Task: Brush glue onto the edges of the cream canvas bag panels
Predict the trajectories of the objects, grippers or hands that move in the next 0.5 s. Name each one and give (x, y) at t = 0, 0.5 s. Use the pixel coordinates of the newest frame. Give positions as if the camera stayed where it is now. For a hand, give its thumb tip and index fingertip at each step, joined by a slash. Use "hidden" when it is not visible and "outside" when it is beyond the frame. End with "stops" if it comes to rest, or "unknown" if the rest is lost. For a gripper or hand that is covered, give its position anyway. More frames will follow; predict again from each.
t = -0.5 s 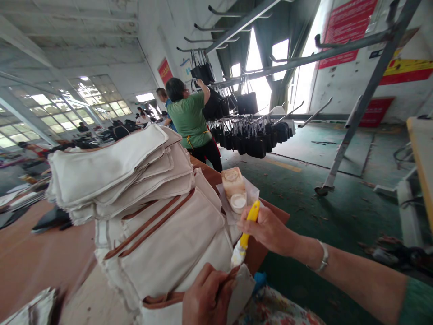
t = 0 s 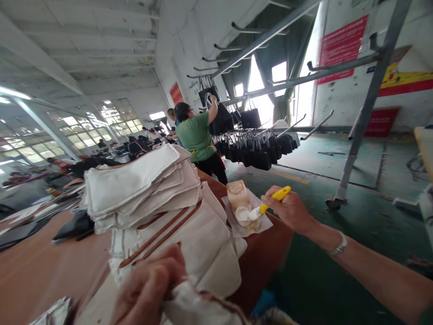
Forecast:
yellow-handled glue brush: (269, 203) (244, 212)
cream canvas bag panel with brown trim: (221, 306) (202, 301)
right hand: (263, 200)/(265, 206) (241, 213)/(242, 215)

